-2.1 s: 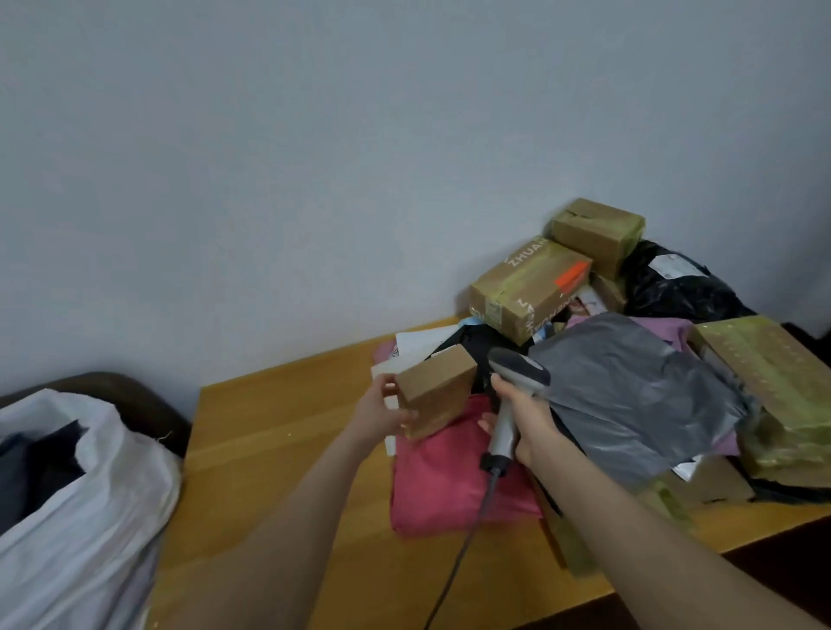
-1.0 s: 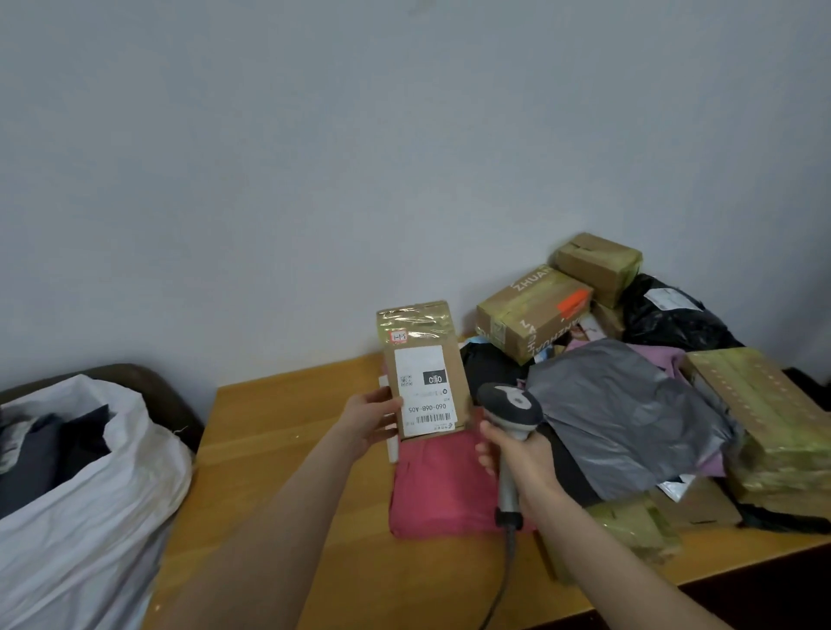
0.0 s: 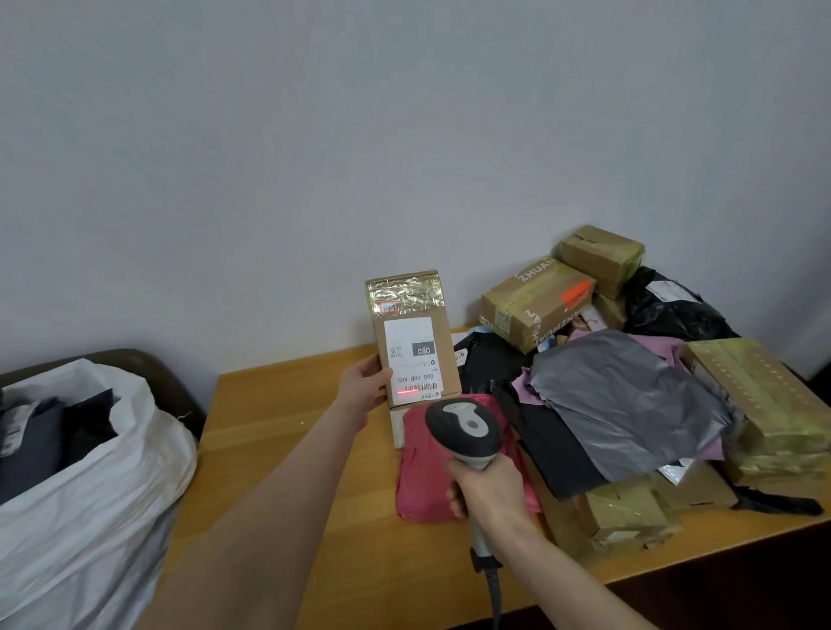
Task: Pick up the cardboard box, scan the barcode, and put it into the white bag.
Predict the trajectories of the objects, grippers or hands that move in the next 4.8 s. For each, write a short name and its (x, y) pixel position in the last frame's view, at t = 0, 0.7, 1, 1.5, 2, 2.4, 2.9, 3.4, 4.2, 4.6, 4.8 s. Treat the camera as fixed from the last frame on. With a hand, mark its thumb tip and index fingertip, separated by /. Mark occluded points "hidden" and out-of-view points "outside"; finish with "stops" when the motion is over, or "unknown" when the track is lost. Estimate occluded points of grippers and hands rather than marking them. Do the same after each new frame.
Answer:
small cardboard box with white label: (413, 339) (404, 344) (381, 352) (178, 356) outside outside outside outside stops
handheld barcode scanner: (469, 457) (473, 478) (449, 486) (221, 424) outside outside outside outside outside (35, 451) (45, 446)
large white bag: (88, 500) (88, 500) (88, 500) (88, 500) (88, 500) (88, 500) (95, 515) (12, 537) outside stops
left hand: (390, 373)/(386, 359) (383, 384)/(376, 369) (359, 396)/(352, 380) (137, 402)/(137, 390) outside outside outside outside outside outside outside/(25, 453)
right hand: (447, 469)/(446, 484) (450, 491)/(455, 520) (425, 504)/(426, 527) (191, 437)/(194, 444) outside outside outside outside outside outside/(28, 456) (4, 450)/(42, 451)

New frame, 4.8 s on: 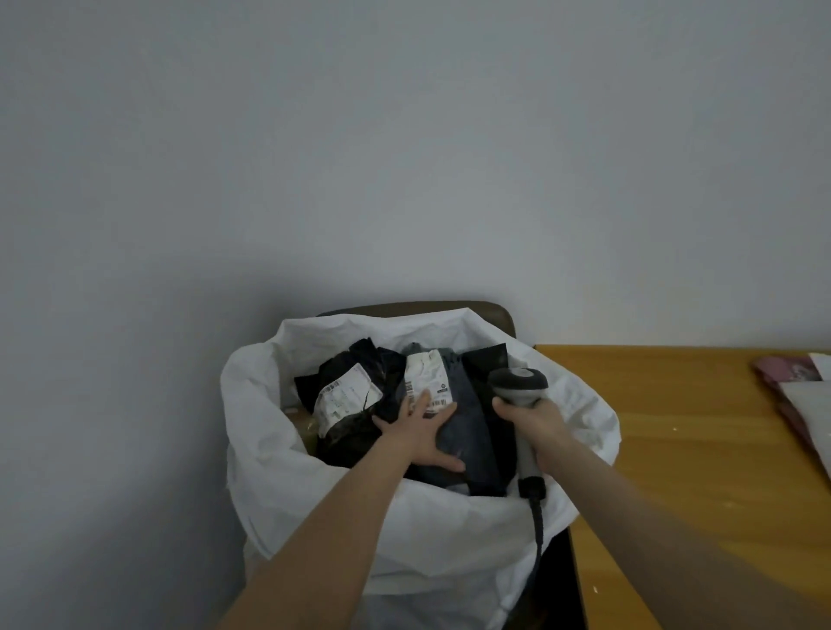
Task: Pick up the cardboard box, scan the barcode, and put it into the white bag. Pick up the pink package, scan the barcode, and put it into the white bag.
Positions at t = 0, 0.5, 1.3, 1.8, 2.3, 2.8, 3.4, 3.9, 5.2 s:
handheld barcode scanner: (521, 407) (568, 411) outside outside outside outside outside outside outside
pink package: outside outside outside outside outside outside outside (790, 487) (805, 423)
left hand: (463, 466)/(456, 400) (461, 471)/(456, 408) (707, 453)/(659, 395) outside outside outside outside (776, 499)/(700, 441) (781, 408)/(738, 407)
right hand: (488, 401)/(502, 408) (537, 401)/(541, 417) (813, 480)/(810, 491) outside outside outside outside outside outside

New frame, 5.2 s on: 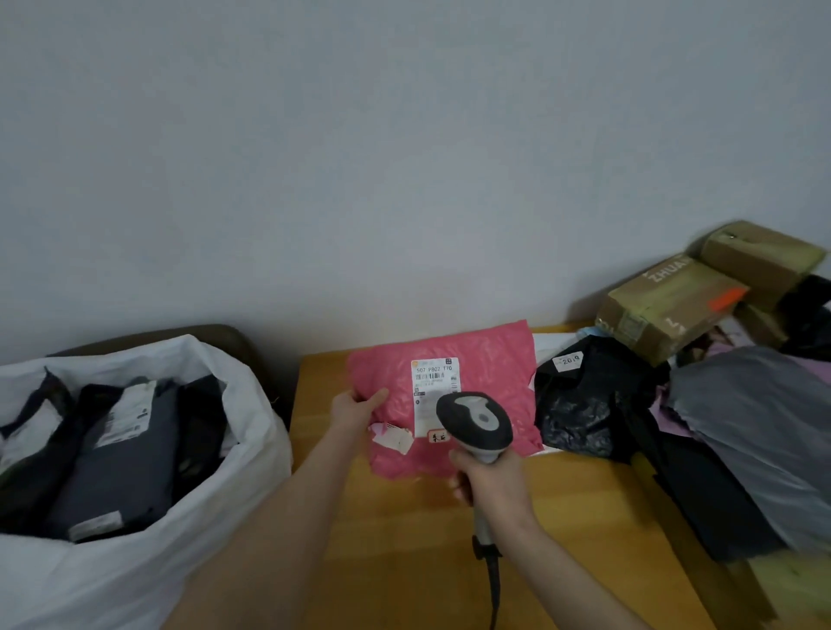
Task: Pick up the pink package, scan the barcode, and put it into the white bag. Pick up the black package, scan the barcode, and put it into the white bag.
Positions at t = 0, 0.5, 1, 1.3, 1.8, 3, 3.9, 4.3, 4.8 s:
handheld barcode scanner: (478, 448) (492, 473) (503, 488) (510, 501) (521, 508) (172, 391) (494, 402) (645, 382) (647, 367)
pink package: (441, 399) (443, 408) (445, 412) (448, 415) (447, 414) (101, 433) (119, 442) stops
left hand: (388, 393)/(376, 395) (388, 406)/(369, 406) (385, 411)/(367, 411) (387, 417)/(368, 415) (384, 417)/(364, 418) outside (408, 372)/(405, 345) (564, 370)/(525, 352) (543, 353)/(530, 354)
right hand: (452, 460)/(452, 472) (465, 487)/(469, 505) (472, 503)/(477, 525) (480, 520)/(489, 541) (485, 517)/(488, 542) (145, 402)/(139, 412) (473, 401)/(469, 411) (620, 380)/(620, 386) (623, 366)/(624, 371)

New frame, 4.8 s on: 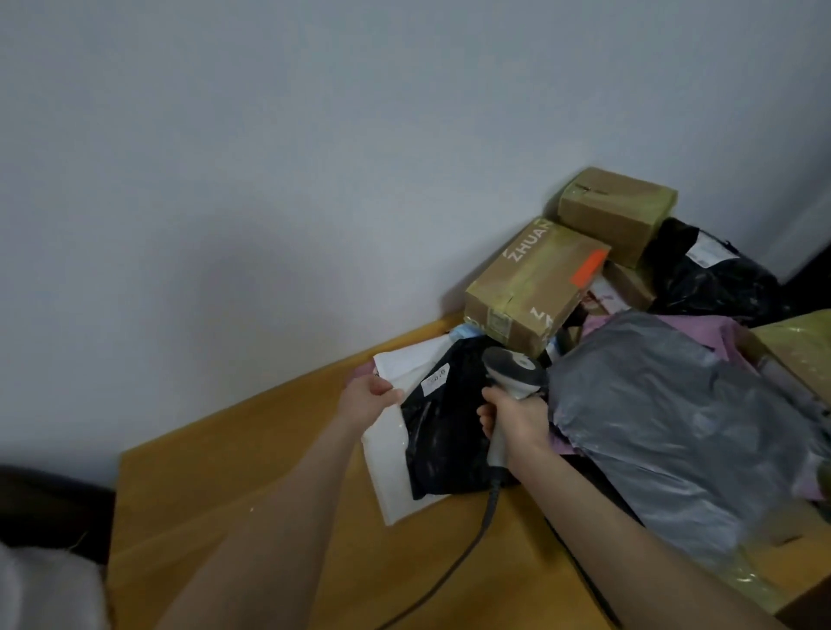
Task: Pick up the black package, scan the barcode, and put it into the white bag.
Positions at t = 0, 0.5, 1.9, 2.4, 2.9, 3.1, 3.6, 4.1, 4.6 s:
handheld barcode scanner: (509, 394) (519, 415) (331, 512) (303, 550) (199, 614) outside outside outside outside
black package with white label: (454, 416) (465, 418) (280, 552) (265, 555) (159, 529) (145, 516) (132, 519) outside outside
left hand: (402, 389)/(392, 390) (451, 404)/(441, 404) (242, 559)/(207, 537) (225, 564)/(216, 566) (130, 511)/(130, 498) (112, 507)/(112, 491) (96, 503)/(105, 483) outside outside
right hand: (484, 396)/(484, 408) (494, 414)/(494, 425) (304, 529)/(316, 516) (268, 568)/(287, 550) outside outside outside outside outside

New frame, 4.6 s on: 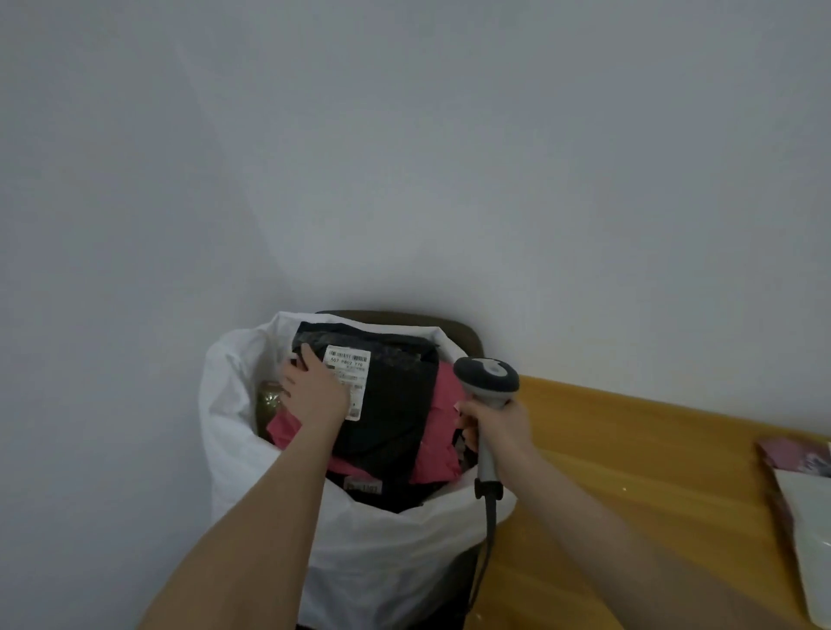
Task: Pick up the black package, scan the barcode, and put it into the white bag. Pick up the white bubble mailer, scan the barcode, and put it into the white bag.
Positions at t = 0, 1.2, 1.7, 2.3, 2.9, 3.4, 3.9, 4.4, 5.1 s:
handheld barcode scanner: (487, 403) outside outside outside outside outside outside outside (556, 420)
black package with white label: (370, 403) hidden hidden (388, 410) stops
white bubble mailer: (809, 539) outside (780, 502) (715, 519) (716, 475) (725, 463) (735, 474) (742, 474) (458, 365)
left hand: (344, 389)/(301, 349) outside/(793, 516) (746, 424)/(732, 432) (655, 472)/(648, 467) (656, 450)/(653, 446) (647, 441)/(643, 436) (654, 451)/(650, 444) (657, 453)/(649, 445) (389, 365)/(392, 363)
right hand: (458, 411)/(460, 419) outside outside outside outside outside outside outside (523, 432)/(526, 447)

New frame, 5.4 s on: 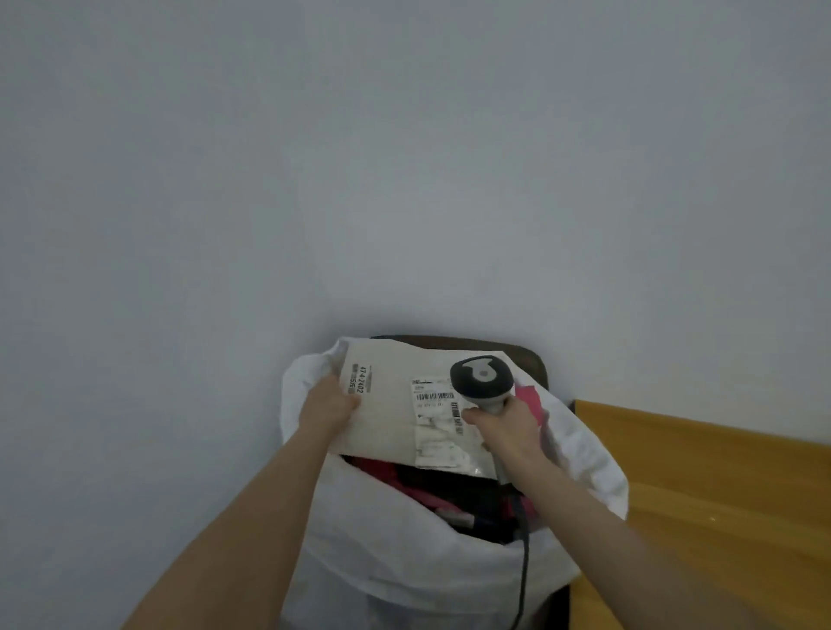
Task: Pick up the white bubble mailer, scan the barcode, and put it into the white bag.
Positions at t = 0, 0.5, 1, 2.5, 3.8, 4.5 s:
handheld barcode scanner: (486, 400) (460, 393) (435, 408) (499, 538) (610, 498) (608, 494)
white bubble mailer: (418, 407) (394, 416) (365, 413) (373, 438) (426, 458) (422, 526)
large white bag: (448, 500) (448, 500) (448, 500) (413, 529) (411, 525) (417, 531)
left hand: (356, 396)/(344, 378) (422, 427)/(418, 396) (393, 426)/(397, 392) (392, 584)/(398, 572) (452, 413)/(445, 391) (437, 530)/(457, 450)
right hand: (464, 413)/(473, 415) (442, 405)/(448, 403) (419, 418)/(422, 415) (469, 536)/(484, 545) (588, 512)/(594, 516) (581, 503)/(592, 500)

